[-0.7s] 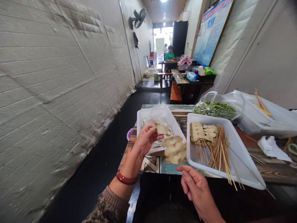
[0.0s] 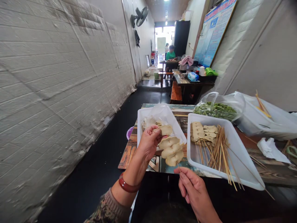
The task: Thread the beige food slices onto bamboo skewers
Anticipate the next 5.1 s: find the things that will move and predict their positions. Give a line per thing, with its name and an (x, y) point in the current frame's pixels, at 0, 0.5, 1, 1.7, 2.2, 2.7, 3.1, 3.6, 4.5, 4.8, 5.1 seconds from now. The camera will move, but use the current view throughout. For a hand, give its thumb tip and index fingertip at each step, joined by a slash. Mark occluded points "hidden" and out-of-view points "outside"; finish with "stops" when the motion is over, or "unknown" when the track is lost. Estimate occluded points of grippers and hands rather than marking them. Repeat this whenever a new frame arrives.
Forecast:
left hand: (163, 130)/(158, 129) (162, 130)/(157, 128) (163, 130)/(158, 128) (163, 130)/(158, 128) (165, 131)/(160, 128) (167, 131)/(163, 127) stops

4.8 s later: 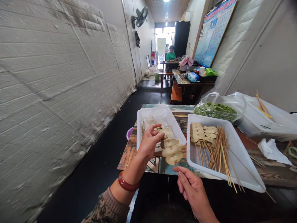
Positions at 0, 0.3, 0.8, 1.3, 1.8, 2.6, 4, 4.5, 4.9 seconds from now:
beige food slice: (165, 134) (166, 134) (168, 135) (169, 135) (168, 135) (168, 135) (171, 136) stops
left hand: (166, 133)/(161, 126) (167, 134)/(163, 126) (169, 134)/(165, 127) (167, 131)/(164, 126) (167, 132)/(165, 126) (168, 134)/(165, 126) (169, 134)/(169, 124) stops

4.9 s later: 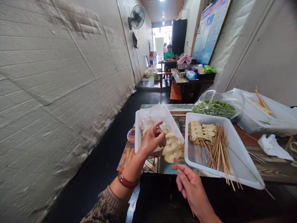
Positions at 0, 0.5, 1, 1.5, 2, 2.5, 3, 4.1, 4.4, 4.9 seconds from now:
bamboo skewer with beige slices: (173, 155) (173, 155) (174, 152) (170, 150) (171, 148) (173, 149) (174, 152) stops
beige food slice: (168, 135) (168, 134) (168, 131) (164, 130) (165, 128) (167, 126) (167, 128) stops
left hand: (166, 133)/(164, 123) (162, 128)/(167, 130) (165, 143)/(168, 142) (169, 144)/(171, 140) (171, 141)/(172, 140) (175, 143)/(176, 142) (166, 136)/(168, 136) (173, 142)/(170, 136) (171, 138)/(170, 137) (172, 139)/(171, 137)

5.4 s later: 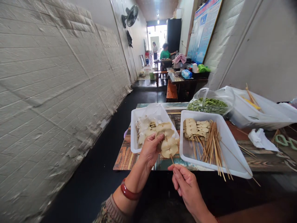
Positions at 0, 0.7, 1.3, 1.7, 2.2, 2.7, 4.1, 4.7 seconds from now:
bamboo skewer with beige slices: (170, 151) (170, 152) (173, 152) (173, 151) (173, 153) (177, 149) (173, 148) (168, 152)
beige food slice: (163, 127) (163, 128) (164, 130) (165, 129) (166, 131) (173, 126) (168, 123) (159, 127)
left hand: (165, 135)/(163, 137) (166, 133)/(165, 132) (170, 135)/(169, 135) (166, 129)/(165, 130) (169, 130)/(168, 132) (164, 132)/(172, 133) (172, 143)/(174, 142) (158, 133)/(161, 130)
right hand: (173, 167)/(168, 171) (174, 169)/(169, 172) (176, 168)/(170, 171) (176, 168)/(170, 171) (176, 168)/(170, 172) (180, 165)/(174, 167) (176, 166)/(171, 170) (173, 171)/(169, 176)

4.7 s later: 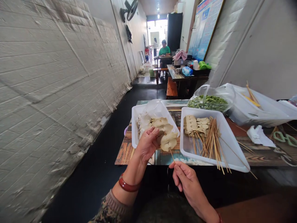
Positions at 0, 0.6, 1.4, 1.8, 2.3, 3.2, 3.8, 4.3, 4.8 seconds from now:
bamboo skewer with beige slices: (169, 147) (168, 148) (171, 150) (171, 155) (171, 157) (170, 155) (169, 156) (167, 158) (168, 159)
beige food slice: (160, 123) (159, 124) (163, 127) (164, 131) (163, 132) (162, 131) (163, 133) (162, 134) (164, 135)
left hand: (160, 128)/(162, 126) (164, 130)/(162, 128) (169, 132)/(167, 130) (169, 137)/(167, 134) (168, 139)/(166, 135) (163, 135)/(166, 134) (166, 138)/(166, 138) (165, 140)/(165, 139) (166, 141)/(166, 141)
right hand: (174, 164)/(170, 170) (172, 165)/(168, 169) (173, 154)/(174, 145) (171, 150)/(171, 144) (170, 150)/(169, 145) (168, 156)/(168, 154) (170, 153)/(169, 151) (169, 151)/(168, 153) (169, 151)/(169, 154)

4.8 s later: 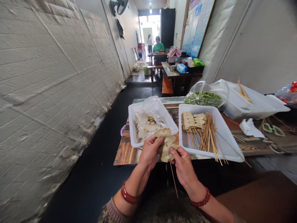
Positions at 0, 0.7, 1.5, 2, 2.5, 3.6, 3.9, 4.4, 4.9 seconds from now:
bamboo skewer with beige slices: (169, 156) (170, 158) (168, 159) (168, 158) (170, 150) (180, 148) (180, 147) (178, 146) (178, 146)
beige food slice: (163, 133) (164, 133) (163, 133) (162, 134) (160, 127) (172, 126) stops
left hand: (166, 138)/(165, 138) (167, 137)/(167, 137) (170, 141)/(168, 136) (164, 139)/(165, 139) (159, 129)/(163, 130) (171, 123)/(171, 121) (174, 123)/(172, 122) (175, 125)/(170, 122) (174, 125)/(170, 122)
right hand: (169, 148)/(169, 151) (170, 148)/(169, 146) (170, 149)/(168, 146) (171, 149)/(169, 147) (173, 163)/(168, 159) (184, 161)/(178, 160) (184, 159)/(177, 159) (181, 160)/(176, 158) (181, 158)/(175, 155)

